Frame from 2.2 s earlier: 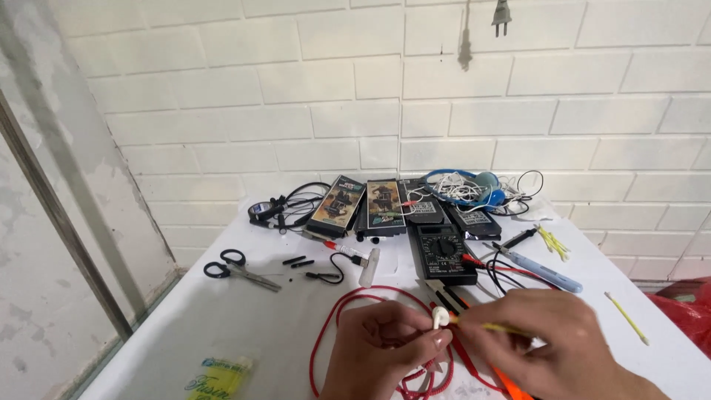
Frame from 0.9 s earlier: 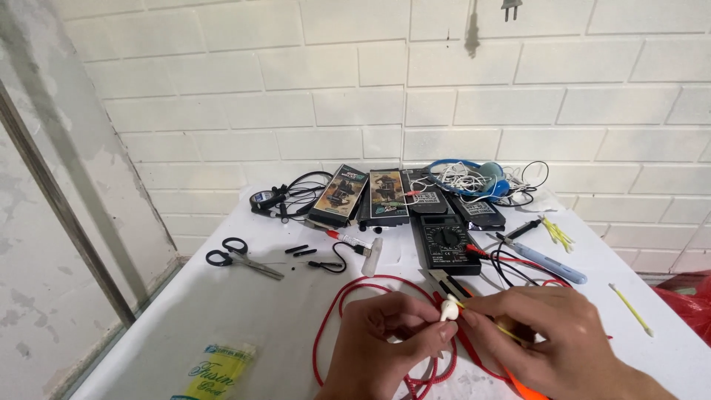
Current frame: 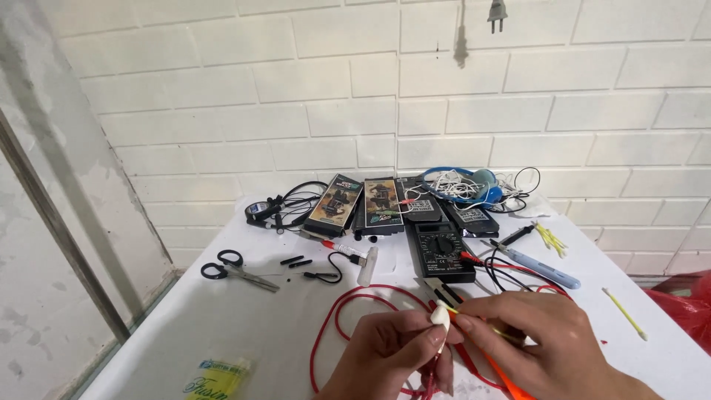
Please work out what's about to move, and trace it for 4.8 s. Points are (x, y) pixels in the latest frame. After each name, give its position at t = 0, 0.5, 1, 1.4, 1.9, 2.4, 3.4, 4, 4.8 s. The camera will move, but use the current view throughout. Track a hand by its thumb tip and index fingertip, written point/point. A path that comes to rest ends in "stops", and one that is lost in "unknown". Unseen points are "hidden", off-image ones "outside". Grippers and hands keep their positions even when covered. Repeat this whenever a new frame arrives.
white earphones with red cable: (440, 319) (439, 318) (439, 315) (442, 304) (434, 299) (439, 302) (436, 300) (425, 296) (437, 298)
yellow cotton swab: (484, 326) (476, 335) (467, 323) (460, 317) (448, 321) (452, 317) (444, 322) (445, 313) (444, 320)
left hand: (443, 330)/(462, 341) (440, 330)/(449, 353) (441, 324)/(455, 342) (432, 327)/(447, 323) (434, 323)/(440, 336) (436, 319)/(434, 343) (436, 324)/(431, 346) (436, 327)/(419, 327) (437, 333)/(426, 329)
right hand: (464, 321)/(457, 312) (464, 338)/(459, 329) (467, 331)/(460, 319) (470, 324)/(454, 311) (465, 333)/(450, 318) (468, 330)/(456, 309) (459, 334)/(442, 313) (463, 328)/(446, 308) (463, 337)/(443, 314)

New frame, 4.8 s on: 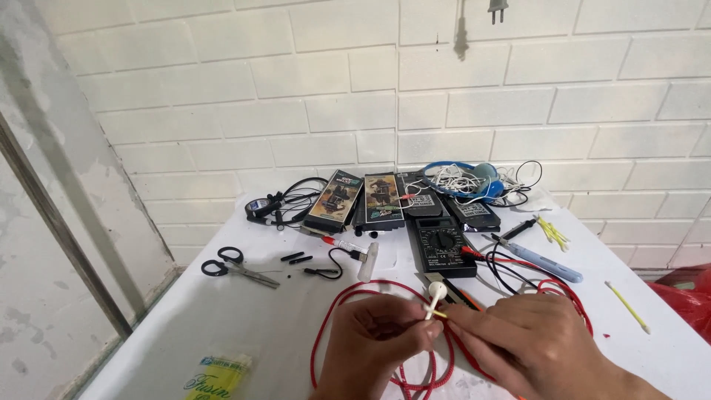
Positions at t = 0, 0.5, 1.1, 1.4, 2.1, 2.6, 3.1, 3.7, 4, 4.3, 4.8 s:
white earphones with red cable: (437, 293) (440, 290) (440, 286) (429, 279) (439, 293) (436, 293) (436, 298) (427, 278) (399, 265) (388, 261) (411, 278)
yellow cotton swab: (443, 316) (446, 309) (450, 301) (447, 304) (453, 304) (472, 264) (458, 285) (444, 312) (453, 292) (442, 310) (432, 317)
left hand: (437, 328)/(425, 325) (437, 321)/(435, 333) (428, 308)/(440, 319) (420, 300)/(435, 328) (429, 314)/(443, 336) (430, 315)/(440, 337) (427, 314)/(439, 340) (414, 299)/(434, 324) (397, 289)/(418, 299) (392, 284)/(407, 281) (408, 301)/(426, 308)
right hand: (463, 332)/(443, 310) (462, 327)/(451, 304) (465, 319)/(453, 296) (467, 323)/(452, 300) (473, 314)/(454, 291) (491, 288)/(473, 271) (480, 301)/(462, 287) (465, 321)/(448, 311) (480, 311)/(456, 282) (461, 329)/(433, 288) (471, 335)/(440, 320)

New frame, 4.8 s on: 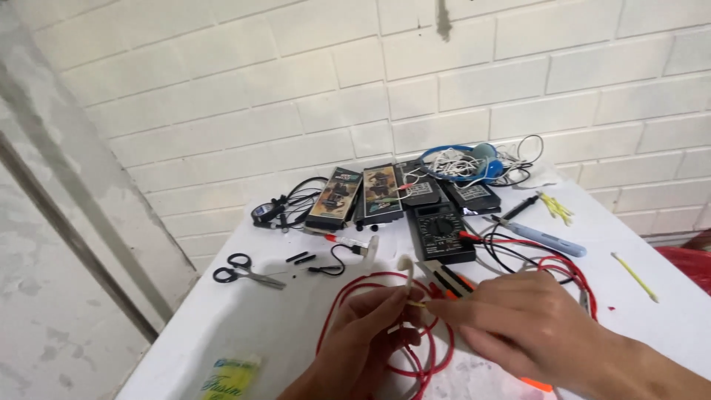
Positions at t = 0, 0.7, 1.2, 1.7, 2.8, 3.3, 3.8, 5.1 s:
white earphones with red cable: (407, 268) (411, 261) (418, 256) (419, 285) (396, 267) (398, 272) (396, 280) (400, 288)
yellow cotton swab: (421, 304) (424, 283) (422, 291) (418, 309) (419, 299) (416, 319) (417, 316) (419, 323)
left hand: (404, 291)/(423, 296) (412, 300)/(429, 285) (413, 306)/(424, 281) (407, 291)/(417, 288) (400, 286)/(405, 284) (402, 292)/(409, 292) (403, 294)/(408, 297) (409, 300)/(410, 307)
right hand: (458, 320)/(429, 307) (460, 303)/(435, 285) (461, 304)/(430, 289) (455, 322)/(427, 307) (458, 312)/(428, 298) (460, 323)/(423, 317) (458, 319)/(429, 318) (456, 330)/(435, 328)

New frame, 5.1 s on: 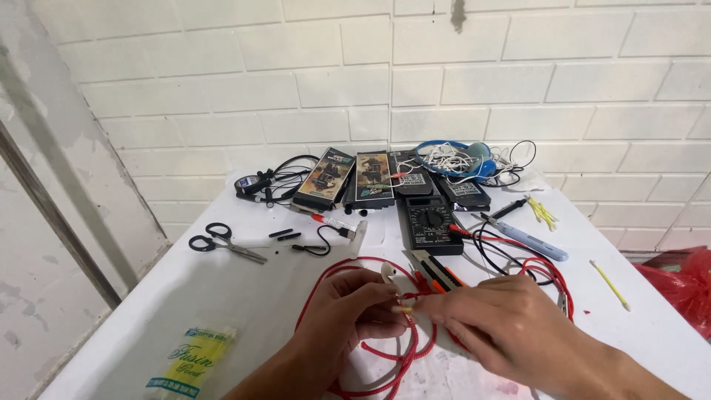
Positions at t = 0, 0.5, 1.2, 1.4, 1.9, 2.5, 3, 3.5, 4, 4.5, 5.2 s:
yellow cotton swab: (407, 309) (405, 313) (411, 323) (412, 315) (412, 310) (416, 306) (437, 302) (429, 308) (433, 327) (457, 325) (415, 331)
left hand: (395, 287)/(396, 293) (395, 285)/(395, 289) (395, 290)/(396, 295) (394, 288)/(391, 296) (397, 289)/(392, 300) (396, 290)/(398, 301) (396, 290)/(394, 307) (394, 294)/(397, 308) (396, 294)/(397, 305) (399, 293)/(408, 302) (390, 277)/(398, 292)
right hand: (444, 319)/(422, 316) (446, 317)/(420, 313) (447, 324)/(420, 320) (450, 320)/(422, 317) (448, 310)/(423, 307) (445, 308)/(422, 302) (458, 298)/(447, 300) (451, 305)/(436, 312) (449, 302)/(436, 315) (452, 305)/(455, 330) (433, 322)/(423, 332)

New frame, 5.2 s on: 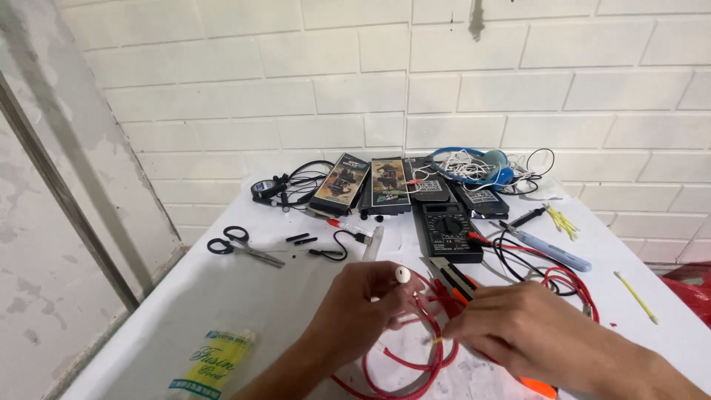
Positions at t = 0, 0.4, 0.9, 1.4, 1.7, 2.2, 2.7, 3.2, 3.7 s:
white earphones with red cable: (402, 276) (377, 251) (369, 107) (337, 156) outside (481, 204) (581, 286) (480, 195) (665, 46)
yellow cotton swab: (440, 339) (505, 280) hidden hidden hidden (679, 386) (679, 386) hidden hidden
orange and black utility knife: (478, 311) (478, 311) (478, 311) (478, 311) (503, 331) (671, 297) (693, 296) outside outside
left hand: (413, 284)/(421, 300) (395, 263)/(392, 287) (367, 141)/(395, 146) (314, 176)/(341, 205) (342, 12)/(395, 38) (473, 207)/(485, 221) (579, 290)/(570, 299) (513, 172)/(524, 184) outside/(679, 56)
right hand: (458, 330)/(447, 341) (523, 278)/(507, 279) (533, 304)/(509, 276) (675, 381)/(655, 359) (543, 362)/(558, 336) (675, 306)/(639, 310) (653, 302)/(709, 321) (565, 274)/(564, 275) (606, 88)/(581, 85)

